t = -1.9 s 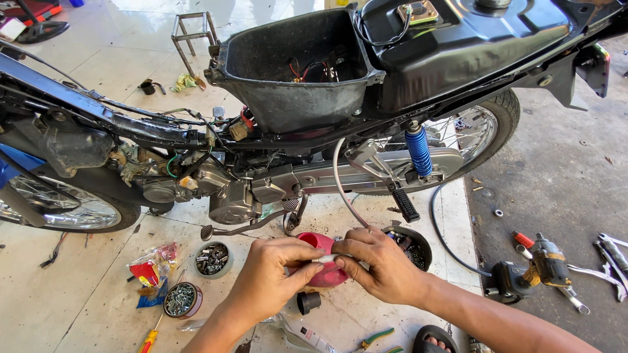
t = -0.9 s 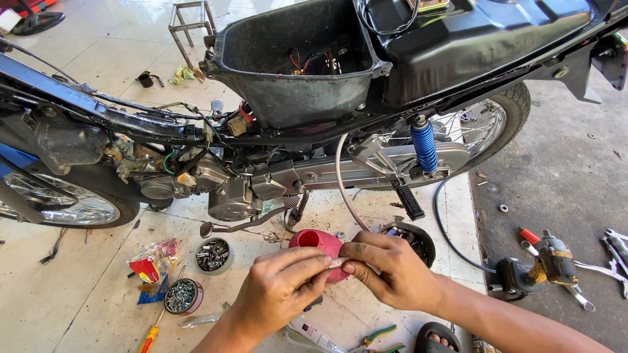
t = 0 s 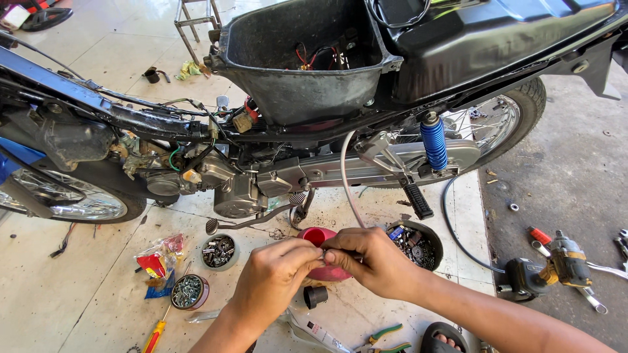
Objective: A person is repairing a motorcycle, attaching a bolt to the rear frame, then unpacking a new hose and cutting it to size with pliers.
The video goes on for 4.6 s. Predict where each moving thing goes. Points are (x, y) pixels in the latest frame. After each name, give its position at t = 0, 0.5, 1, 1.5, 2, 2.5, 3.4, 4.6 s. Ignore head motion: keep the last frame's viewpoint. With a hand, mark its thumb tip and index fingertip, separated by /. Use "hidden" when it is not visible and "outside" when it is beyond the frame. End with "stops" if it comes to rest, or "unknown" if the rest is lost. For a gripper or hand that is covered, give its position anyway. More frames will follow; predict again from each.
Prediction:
left hand: (322, 265)/(321, 256) (313, 267)/(313, 266) (316, 268)/(314, 256) (318, 269)/(310, 281) (315, 261)/(306, 282) (312, 270)/(317, 272) (308, 275)/(299, 266) (303, 260)/(299, 265)
right hand: (325, 261)/(321, 260) (319, 268)/(315, 260) (320, 273)/(318, 259) (323, 274)/(317, 264) (315, 286)/(326, 272) (318, 277)/(323, 273) (302, 284)/(312, 274) (309, 269)/(305, 255)

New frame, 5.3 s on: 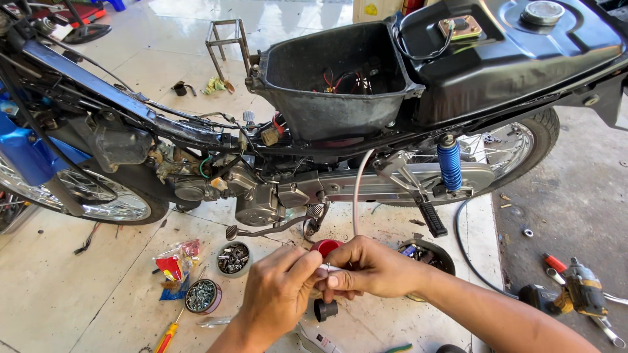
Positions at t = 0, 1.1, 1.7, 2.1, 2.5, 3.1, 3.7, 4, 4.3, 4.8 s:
light grey rubber hose: (355, 211) (342, 209) (341, 222) (344, 220) (333, 222) (347, 219) (350, 219) (357, 226) (365, 226) (370, 220)
left hand: (325, 273)/(320, 268) (338, 274)/(323, 249) (422, 287)/(432, 275) (451, 301)/(447, 300) (442, 306)/(431, 300) (438, 311)/(421, 306) (432, 319)/(415, 321) (452, 331)/(440, 327) (469, 328)/(474, 324) (465, 327)/(456, 333)
right hand: (330, 289)/(326, 303) (333, 270)/(331, 250) (433, 293)/(429, 287) (463, 307)/(446, 300) (454, 293)/(462, 326) (450, 317)/(439, 311) (453, 321)/(456, 342) (473, 332)/outside (485, 327)/(472, 338) (484, 332)/(463, 338)

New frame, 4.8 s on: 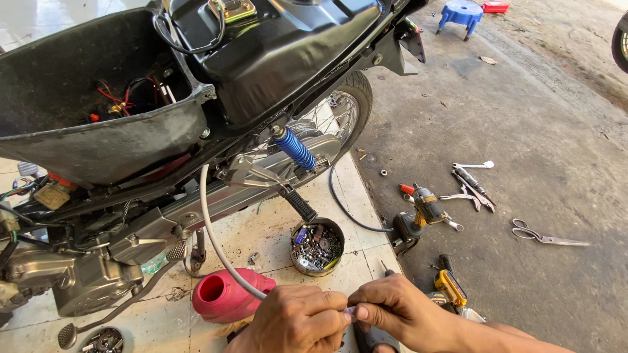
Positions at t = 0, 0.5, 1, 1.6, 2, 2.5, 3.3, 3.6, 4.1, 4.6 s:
light grey rubber hose: (221, 255) (234, 259) (244, 255) (215, 278) (185, 264) (192, 249) (193, 259) (196, 256) stops
green and yellow handled pliers: (327, 339) (327, 339) (327, 339) (327, 339) (327, 339) (337, 347) (353, 300) stops
left hand: (346, 317)/(341, 328) (348, 330)/(345, 336) (331, 322)/(315, 324) (326, 284)/(327, 265) (291, 263)/(298, 263) (304, 279)/(309, 257) (311, 295)/(312, 286) stops
right hand: (360, 318)/(350, 324) (370, 333)/(356, 328) (352, 290)/(354, 312) (342, 259)/(338, 283) (342, 332)/(341, 325) outside/(339, 345) (386, 321)/(373, 304) (385, 321)/(372, 302) (382, 320)/(374, 309) (376, 319)/(379, 310)

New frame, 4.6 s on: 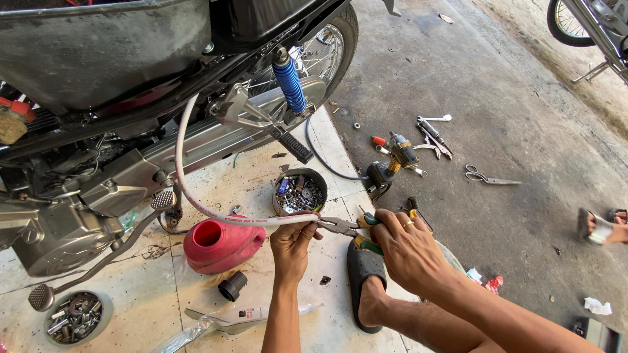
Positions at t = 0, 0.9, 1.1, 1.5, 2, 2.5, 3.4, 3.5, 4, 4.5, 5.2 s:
green and yellow handled pliers: (353, 229) (354, 235) (354, 236) (353, 238) (354, 239) (353, 244) (353, 238) (352, 237) (355, 240) (358, 245) (365, 233)
right hand: (377, 243)/(376, 237) (384, 265)/(367, 247) (383, 264)/(368, 249) (372, 271)/(364, 251) (371, 267)/(370, 251) (375, 275)/(363, 273) (375, 269)/(364, 243) (378, 269)/(364, 242) (372, 269)/(370, 255) (372, 270)/(372, 270) (394, 273)/(373, 243)

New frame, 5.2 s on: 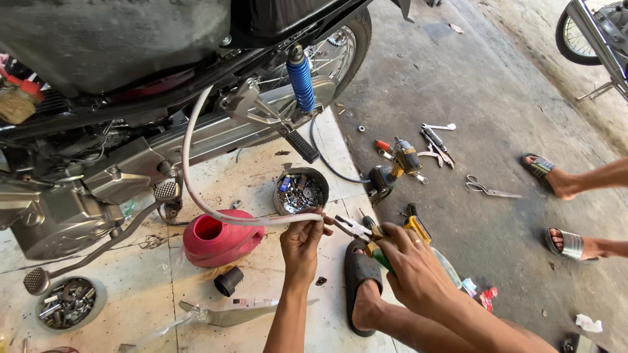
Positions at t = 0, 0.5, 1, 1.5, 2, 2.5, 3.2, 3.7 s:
light grey rubber hose: (192, 194) (193, 189) (194, 185) (203, 188) (204, 186) (207, 189) (223, 182) (224, 186)
green and yellow handled pliers: (368, 236) (363, 232) (366, 235) (372, 248) (375, 252) (367, 253) (359, 260) (336, 262)
left hand: (322, 227)/(323, 214) (329, 233)/(329, 221) (331, 235)/(332, 229) (334, 235)/(338, 225) (336, 235)/(342, 227) (332, 235)/(336, 226) (330, 244)/(333, 238) (318, 248)/(319, 244)
right hand: (395, 278)/(376, 247) (392, 258)/(373, 237) (391, 254)/(380, 243) (407, 280)/(378, 260) (407, 285)/(395, 282) (398, 291)/(388, 287) (386, 299)/(380, 295) (364, 298)/(361, 295)

